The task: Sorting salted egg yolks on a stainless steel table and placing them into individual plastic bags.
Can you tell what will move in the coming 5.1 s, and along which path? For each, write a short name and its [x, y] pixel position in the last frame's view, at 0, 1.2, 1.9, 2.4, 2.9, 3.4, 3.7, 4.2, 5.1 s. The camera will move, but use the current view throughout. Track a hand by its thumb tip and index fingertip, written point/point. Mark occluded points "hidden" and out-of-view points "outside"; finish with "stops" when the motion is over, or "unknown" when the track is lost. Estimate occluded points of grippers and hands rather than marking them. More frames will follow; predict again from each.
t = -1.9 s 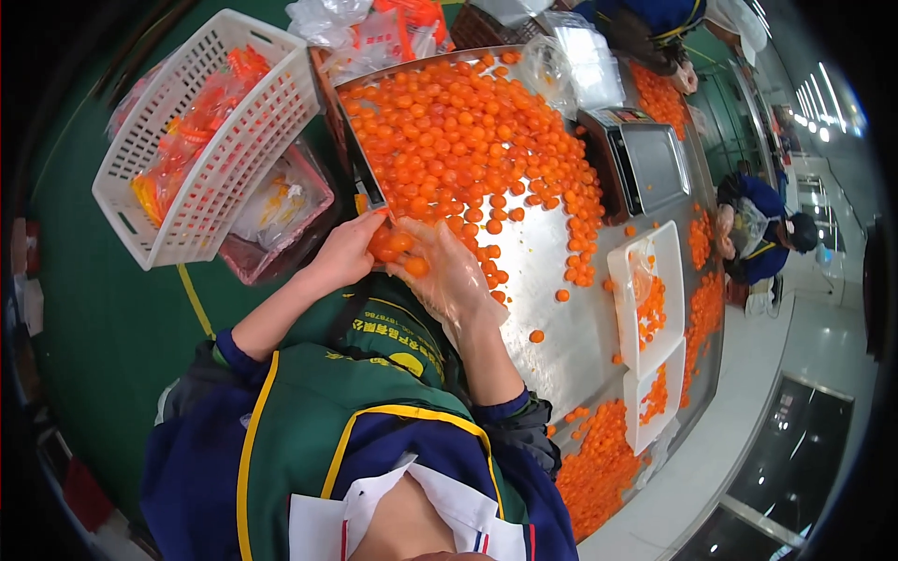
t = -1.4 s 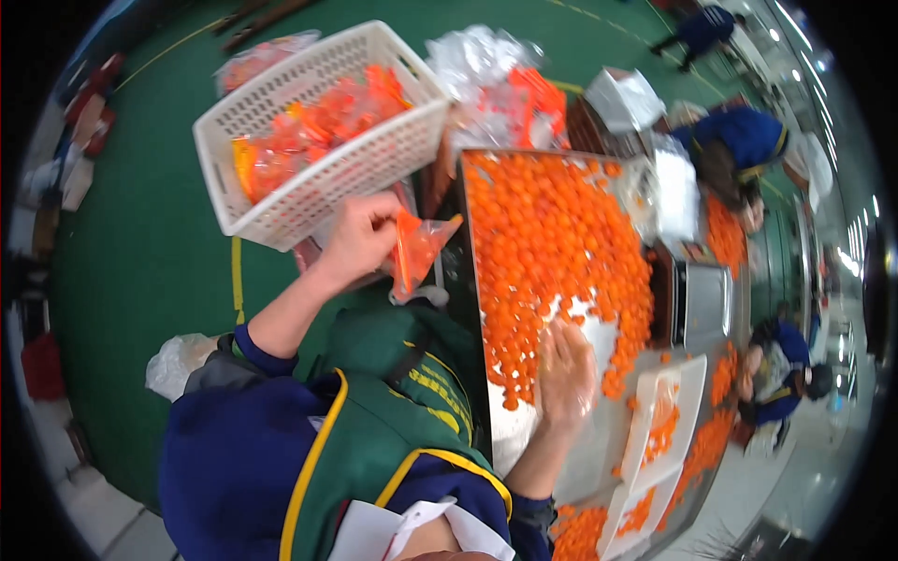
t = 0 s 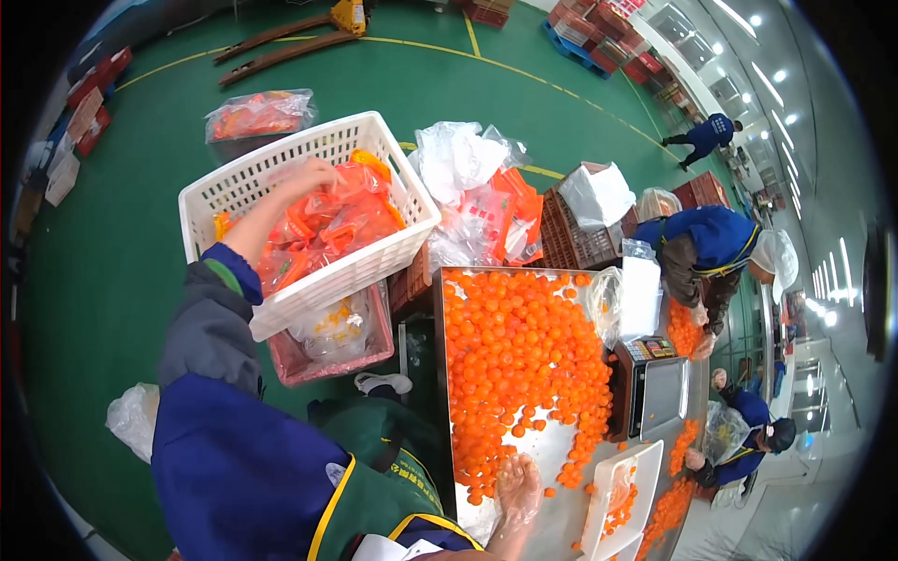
orange-trimmed plastic bag: hidden hidden [473, 195] [452, 181] [443, 262] [391, 457] [374, 451] [385, 371] [386, 382]
handful of egg yolks: hidden hidden hidden hidden hidden [524, 426] [516, 437] [512, 443] [511, 448]
left hand: [332, 183]/[334, 186] [462, 157]/[456, 154] [474, 196]/[467, 185] [461, 158]/[467, 157] [445, 234]/[460, 229] [387, 466]/[388, 462] [364, 446]/[370, 447] [359, 365]/[354, 372] [370, 381]/[380, 377]
right hand: [535, 463]/[525, 459] [524, 476]/[517, 472] [501, 470]/[494, 466] [491, 382]/[512, 361] [526, 394]/[535, 380] [550, 434]/[545, 413] [545, 441]/[545, 417] [536, 446]/[539, 423] [533, 450]/[535, 429]

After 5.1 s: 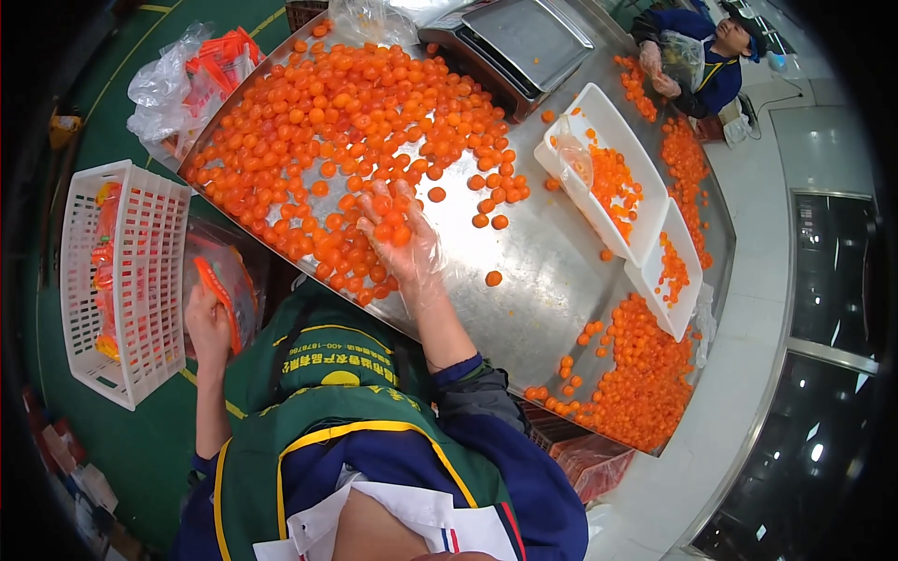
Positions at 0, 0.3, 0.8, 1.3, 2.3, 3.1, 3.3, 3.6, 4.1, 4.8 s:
orange-trimmed plastic bag: [227, 292] [235, 292] [239, 242] [246, 213] [245, 225] [258, 222] [224, 278] [265, 256] [448, 342] [441, 398]
handful of egg yolks: [390, 222] [390, 221] [386, 222] [351, 241] [372, 250] [394, 249] [386, 258] [413, 256] [435, 202] hidden
left hand: [215, 305]/[218, 294] [224, 302]/[229, 293] [274, 278]/[251, 235] [321, 262]/[284, 222] [284, 259]/[255, 227] [259, 237]/[264, 228] [208, 259]/[221, 253] [269, 282]/[266, 266] [411, 400]/[441, 401] [515, 304]/[516, 305]
right hand: [413, 202]/[399, 181] [400, 219]/[402, 181] [390, 239]/[398, 183] [351, 257]/[355, 202] [392, 222]/[374, 219] [387, 227]/[384, 207] [392, 232]/[381, 223] [427, 227]/[411, 221] [435, 173]/[428, 176] [459, 268]/[450, 258]

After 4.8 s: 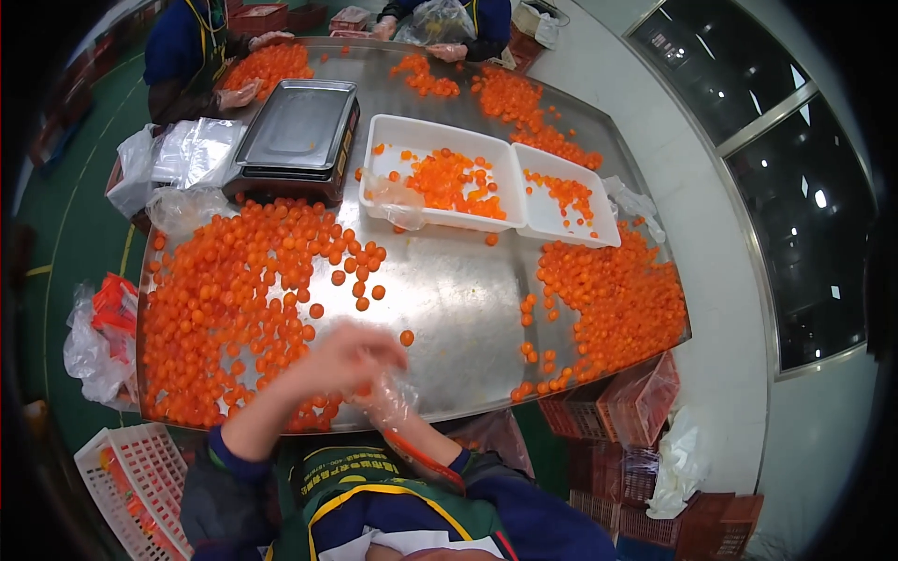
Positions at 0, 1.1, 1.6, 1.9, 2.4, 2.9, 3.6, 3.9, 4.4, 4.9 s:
orange-trimmed plastic bag: [428, 459] [437, 455] [402, 470] [397, 467] [396, 463] [402, 466] [411, 470] [408, 470] [408, 471] [408, 458]
clear plastic glove: [394, 201] [280, 286] [270, 399] [250, 389] [251, 391] [262, 393] [265, 393] [266, 394] [264, 400] [206, 505]
handful of egg yolks: hidden [381, 351] [309, 399] [302, 404] [300, 403] [309, 404] [304, 392] [299, 388] [295, 393] [302, 395]
left hand: [391, 367]/[399, 364] [278, 330]/[264, 298] [260, 411]/[272, 409] [242, 406]/[243, 389] [236, 398]/[248, 393] [266, 395]/[267, 394] [282, 385]/[285, 387] [283, 386]/[283, 387] [279, 391]/[275, 390] [206, 498]/[199, 495]
right hand: [361, 356]/[352, 353] [388, 326]/[370, 318] [302, 378]/[289, 377] [297, 381]/[282, 382] [289, 382]/[276, 379] [302, 381]/[289, 379] [299, 382]/[290, 370] [293, 383]/[288, 372] [292, 384]/[285, 377] [293, 369]/[277, 376]

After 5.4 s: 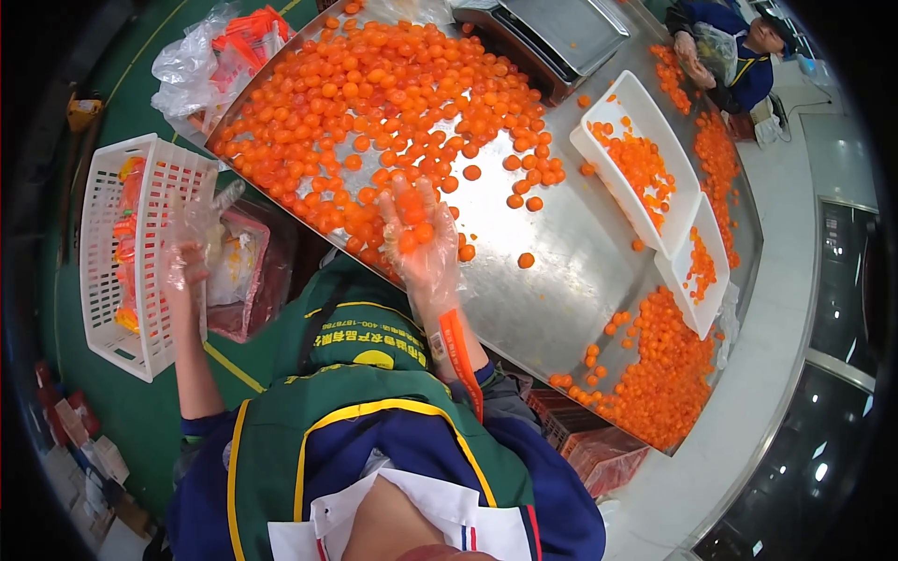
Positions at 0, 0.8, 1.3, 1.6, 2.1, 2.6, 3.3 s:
orange-trimmed plastic bag: [460, 362] [454, 365] [457, 357] [407, 347] [309, 322] [303, 337] [276, 297]
clear plastic glove: [194, 231] [251, 123] [243, 131] stops
handful of egg yolks: [413, 220] [427, 224] [433, 230] [450, 234] [460, 220] [470, 206] [437, 206]
left hand: [177, 245]/[189, 244] [246, 128]/[253, 114] [304, 236]/[308, 217] [444, 400]/[449, 387] [298, 350]/[291, 351] [303, 357]/[298, 366] [257, 296]/[258, 298]
right hand: [443, 204]/[422, 183] [465, 211]/[448, 184] [450, 204]/[442, 192] [464, 212]/[454, 202] [468, 188]/[468, 178] [464, 186]/[460, 173] [441, 201]/[444, 173]

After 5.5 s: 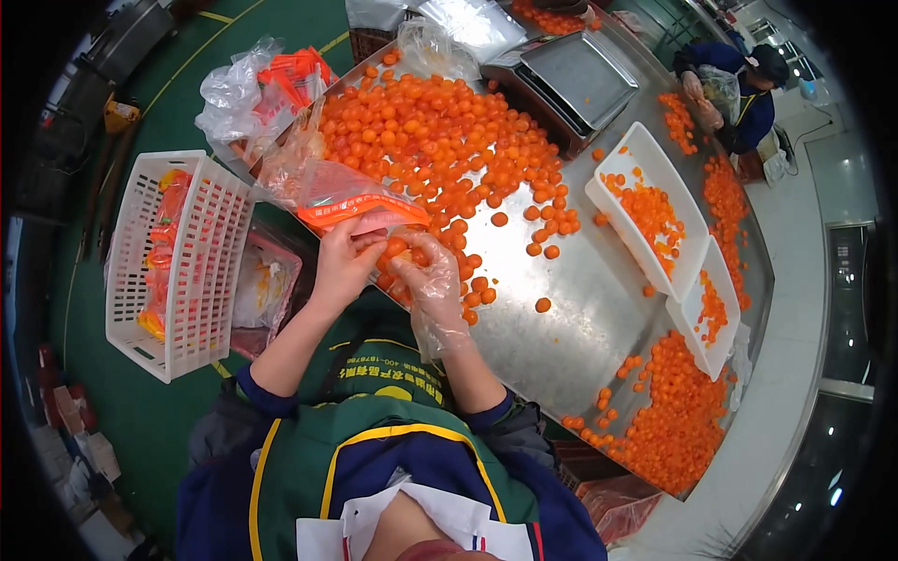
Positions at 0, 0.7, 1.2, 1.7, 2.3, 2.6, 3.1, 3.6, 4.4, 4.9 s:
orange-trimmed plastic bag: [351, 199] [358, 209] [228, 224] [234, 215] [366, 191] [359, 194] [369, 193] [313, 172] [232, 279] [241, 311]
handful of egg yolks: [404, 255] [410, 260] [421, 256] [444, 247] [414, 260] [413, 258] [419, 242] [445, 257] [452, 263] [482, 248]
left hand: [385, 241]/[376, 213] [386, 251]/[378, 221] [243, 269]/[210, 228] [259, 288]/[248, 259] [389, 249]/[350, 193] [387, 251]/[349, 198] [403, 243]/[374, 189] [300, 244]/[264, 189] [227, 314]/[225, 293] [201, 309]/[208, 307]
right hand: [394, 262]/[397, 239] [399, 260]/[401, 242] [431, 257]/[428, 231] [431, 249]/[438, 228] [399, 267]/[397, 242] [404, 266]/[412, 238] [419, 254]/[416, 228] [463, 237]/[444, 224] [470, 245]/[455, 227] [507, 221]/[507, 216]

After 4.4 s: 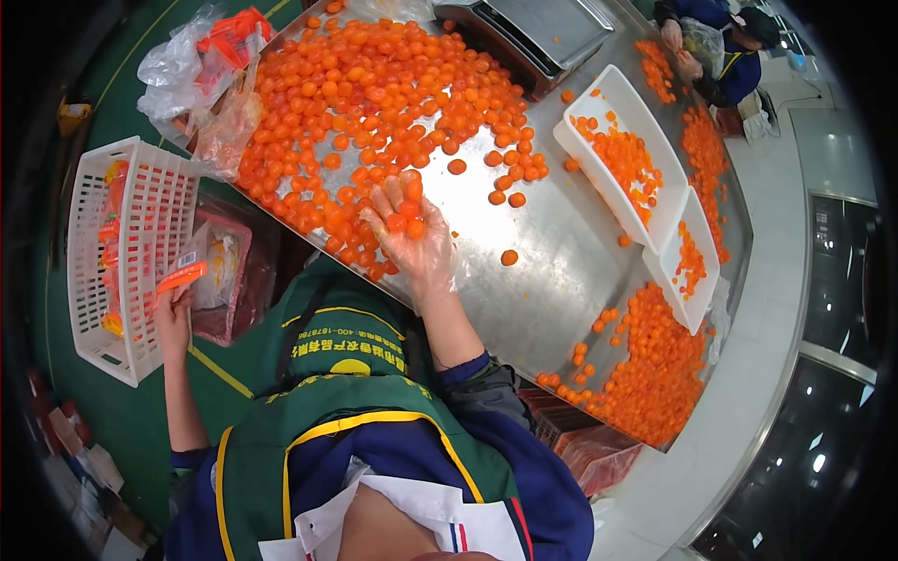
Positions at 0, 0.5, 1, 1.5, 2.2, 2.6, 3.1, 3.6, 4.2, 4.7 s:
orange-trimmed plastic bag: [182, 264] [196, 296] [186, 279] [291, 254] [280, 252] [271, 260] [275, 263] [279, 263] [286, 261] [298, 261]
handful of egg yolks: [406, 217] [438, 198] [466, 183] [381, 226] [303, 279] hidden hidden hidden hidden hidden
handful of egg yolks: hidden hidden hidden hidden hidden hidden [427, 216] [437, 210] [416, 215] [360, 228]
left hand: [182, 303]/[177, 280] [157, 302]/[163, 299] [181, 298]/[173, 261] [320, 277]/[298, 242] [298, 291]/[298, 245] [262, 293]/[250, 242] [263, 290]/[256, 241] [262, 291]/[258, 241] [269, 285]/[266, 234] [285, 279]/[285, 231]
right hand: [424, 195]/[406, 177] [466, 167]/[465, 162] [460, 177]/[461, 161] [428, 198]/[382, 191] [319, 243]/[299, 244] [429, 222]/[423, 218] [423, 214]/[423, 202] [434, 207]/[433, 201] [452, 193]/[417, 181] [398, 196]/[353, 194]

